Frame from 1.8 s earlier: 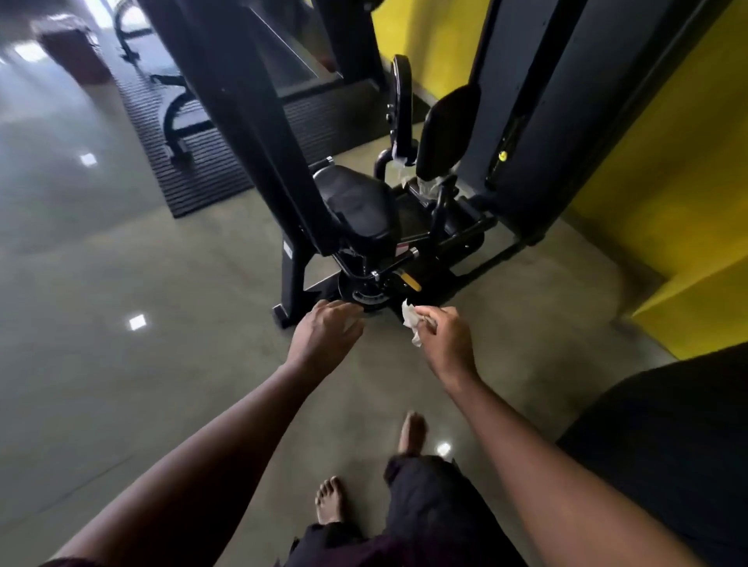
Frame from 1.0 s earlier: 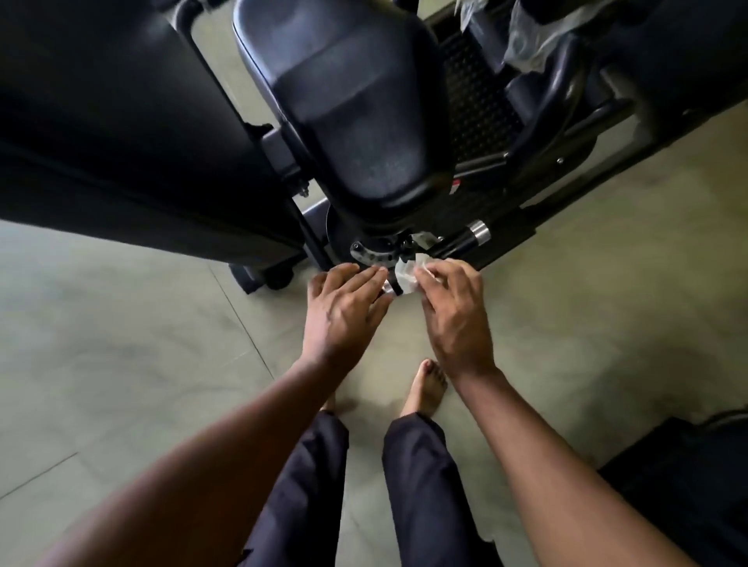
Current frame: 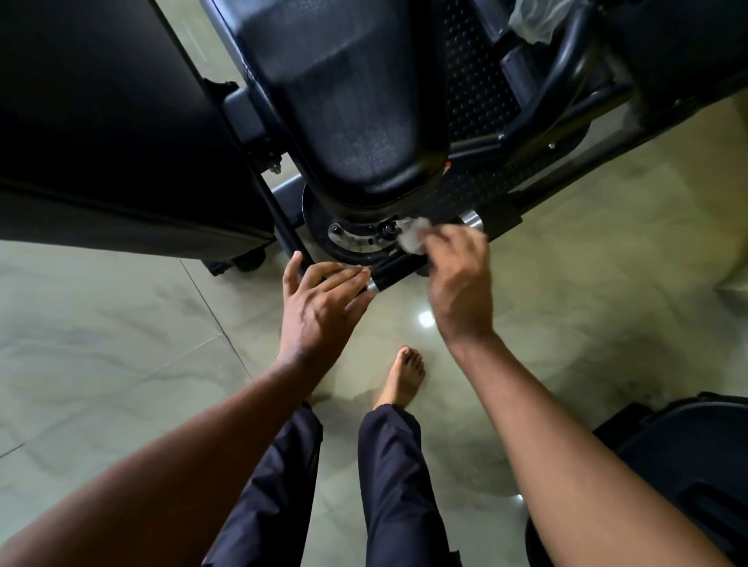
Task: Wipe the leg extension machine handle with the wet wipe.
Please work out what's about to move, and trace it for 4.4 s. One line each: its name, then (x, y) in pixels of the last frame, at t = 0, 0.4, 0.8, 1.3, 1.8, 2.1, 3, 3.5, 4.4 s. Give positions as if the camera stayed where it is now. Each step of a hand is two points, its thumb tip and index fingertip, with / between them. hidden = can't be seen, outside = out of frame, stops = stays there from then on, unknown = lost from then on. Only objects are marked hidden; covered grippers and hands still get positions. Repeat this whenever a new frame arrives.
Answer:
crumpled white wet wipe: (413, 235) (438, 223) (435, 264) (400, 286) (391, 247) (422, 220) (429, 265) (387, 295) (412, 234)
right hand: (422, 251)/(412, 233) (448, 232)/(453, 225) (432, 269)/(440, 262) (401, 285)/(402, 283) (399, 244)/(388, 237) (430, 231)/(425, 221) (421, 266)/(428, 244) (395, 288)/(398, 279) (443, 252)/(425, 227)

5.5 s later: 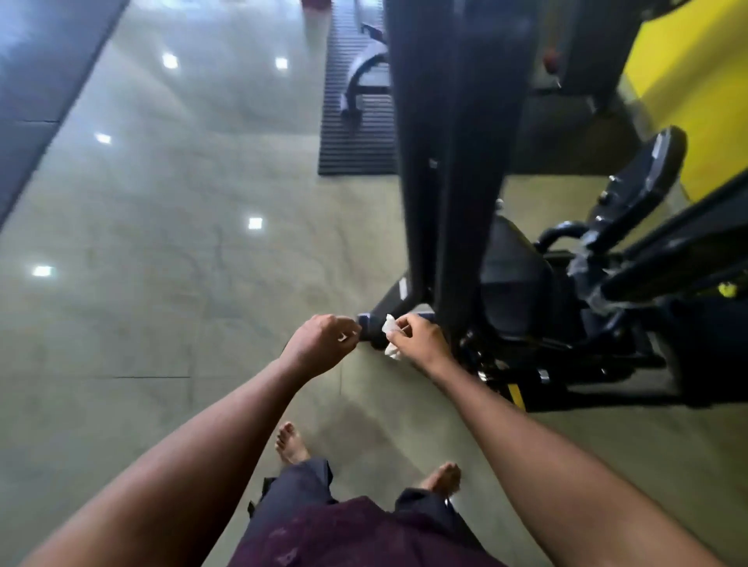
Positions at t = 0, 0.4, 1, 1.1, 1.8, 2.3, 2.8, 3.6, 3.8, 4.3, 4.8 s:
crumpled white wet wipe: (392, 334) (245, 230) (284, 76) (307, 66) (457, 96) (477, 152) (484, 182) (457, 199) (445, 196) (452, 190) (485, 183)
left hand: (355, 338)/(359, 335) (186, 267)/(198, 261) (225, 58)/(235, 62) (254, 35)/(263, 39) (455, 42)/(463, 52) (502, 124)/(507, 138) (494, 176)/(491, 183) (487, 190)/(485, 199) stops
right hand: (390, 330)/(395, 332) (250, 242)/(253, 233) (279, 74)/(284, 78) (309, 62)/(316, 62) (451, 98)/(463, 102) (464, 151)/(474, 158) (475, 174)/(479, 184) (455, 192)/(455, 200) (446, 191)/(446, 197) (457, 191)/(457, 189) (489, 175)/(486, 181)

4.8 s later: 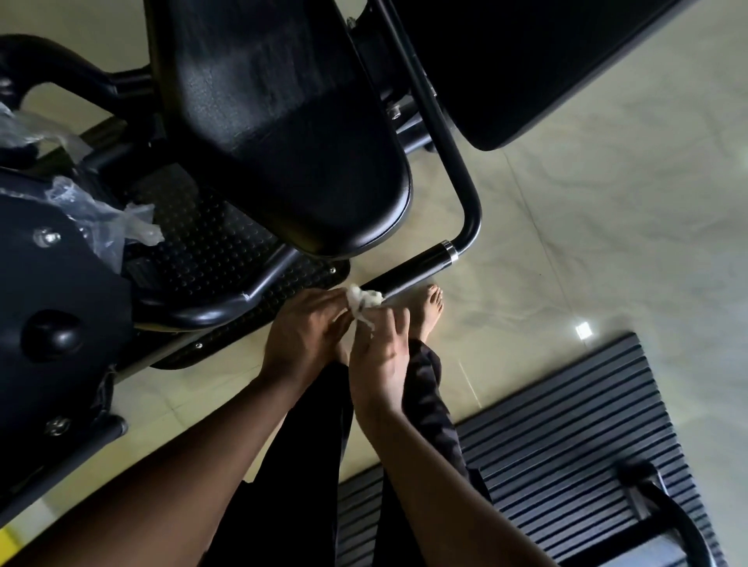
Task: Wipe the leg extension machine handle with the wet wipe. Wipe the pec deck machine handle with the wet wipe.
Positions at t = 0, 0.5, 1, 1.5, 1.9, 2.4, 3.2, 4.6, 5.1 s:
crumpled white wet wipe: (362, 300) (386, 264) (409, 256) (445, 268) (398, 298) (391, 288) (421, 262) hidden hidden
right hand: (363, 321)/(361, 315) (402, 264)/(384, 253) (423, 258)/(413, 259) (423, 279)/(423, 266) (406, 299)/(396, 291) (392, 317)/(385, 300) (447, 285)/(434, 249) unknown

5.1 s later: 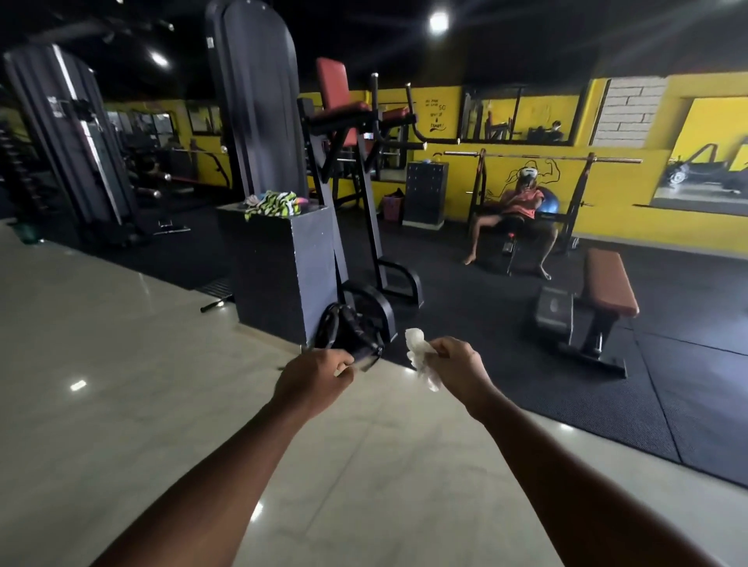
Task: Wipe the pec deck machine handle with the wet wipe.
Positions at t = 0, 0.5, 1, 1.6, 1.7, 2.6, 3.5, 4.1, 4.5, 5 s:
crumpled white wet wipe: (420, 354) (441, 235) (449, 177) (443, 150) (441, 147) (421, 136) (420, 137) (417, 145) (420, 138) (418, 134)
left hand: (355, 356)/(356, 346) (410, 228)/(408, 229) (440, 167)/(438, 168) (442, 144)/(437, 140) (440, 143)/(436, 139) (429, 141)/(426, 137) stops
right hand: (428, 347)/(422, 347) (442, 232)/(441, 237) (452, 173)/(452, 173) (445, 150)/(444, 148) (444, 148)/(441, 146) (423, 137)/(420, 134) (423, 144)/(423, 139) (422, 144)/(417, 143) (422, 142)/(422, 138) (419, 133)/(419, 133)

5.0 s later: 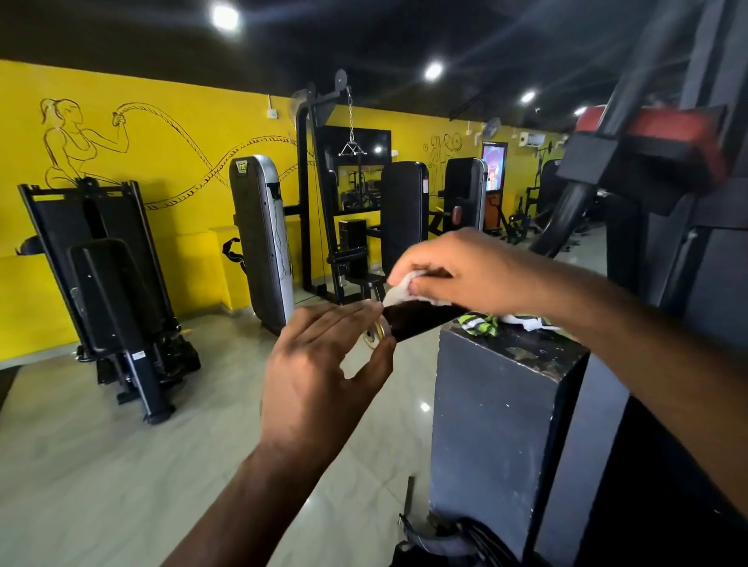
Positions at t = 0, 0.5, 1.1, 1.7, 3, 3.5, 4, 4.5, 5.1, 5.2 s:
crumpled white wet wipe: (408, 289) (395, 288) (438, 282) (381, 303) (439, 284) (433, 280) (454, 267) (485, 293) (451, 278) (454, 283)
left hand: (385, 338)/(373, 305) (386, 333)/(377, 303) (389, 331)/(383, 305) (396, 332)/(389, 306) (405, 330)/(397, 303) (413, 330)/(404, 306) (415, 324)/(410, 299) (421, 325)/(414, 301) (429, 321)/(418, 301) (432, 321)/(420, 301)
right hand: (406, 284)/(385, 278) (394, 288)/(380, 297) (434, 290)/(423, 267) (374, 323)/(351, 314) (462, 304)/(450, 280) (431, 273)/(412, 277) (442, 277)/(428, 283) (471, 309)/(477, 289) (444, 314)/(448, 297) (443, 315)/(444, 299)

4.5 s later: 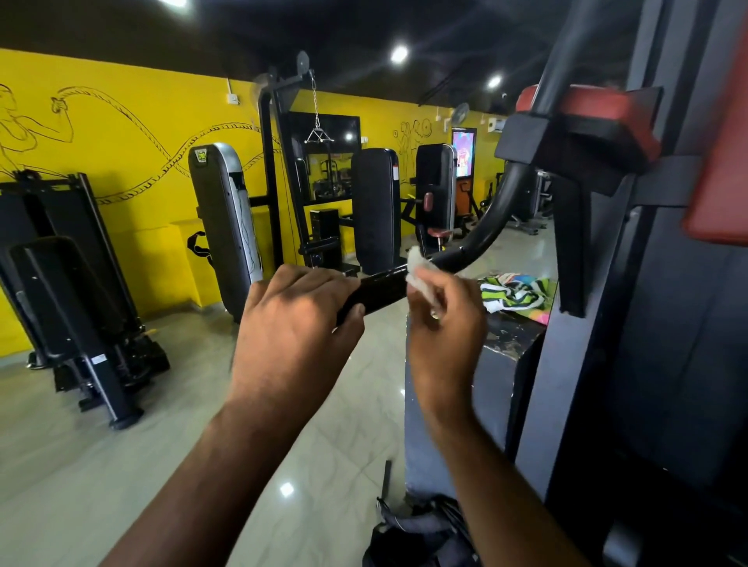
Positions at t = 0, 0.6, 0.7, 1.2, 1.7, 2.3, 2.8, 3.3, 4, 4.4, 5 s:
crumpled white wet wipe: (421, 276) (390, 263) (394, 268) (418, 303) (388, 264) (398, 251) (375, 260) (390, 261) (416, 305) (406, 261) (452, 280)
left hand: (353, 311)/(348, 287) (360, 306)/(352, 287) (363, 306)/(354, 287) (365, 307)/(356, 286) (367, 305)/(360, 286) (382, 300)/(368, 285) (385, 294)/(371, 286) (385, 289)/(371, 287) (400, 289)/(384, 283) (402, 288)/(384, 280) (407, 292)/(390, 281)
right hand: (408, 293)/(413, 272) (386, 299)/(388, 281) (384, 300)/(383, 284) (406, 301)/(416, 292) (415, 287)/(404, 267) (402, 251)/(384, 262) (380, 262)/(375, 271) (416, 255)/(389, 243) (416, 299)/(416, 291) (405, 286)/(406, 270) (444, 284)/(452, 274)

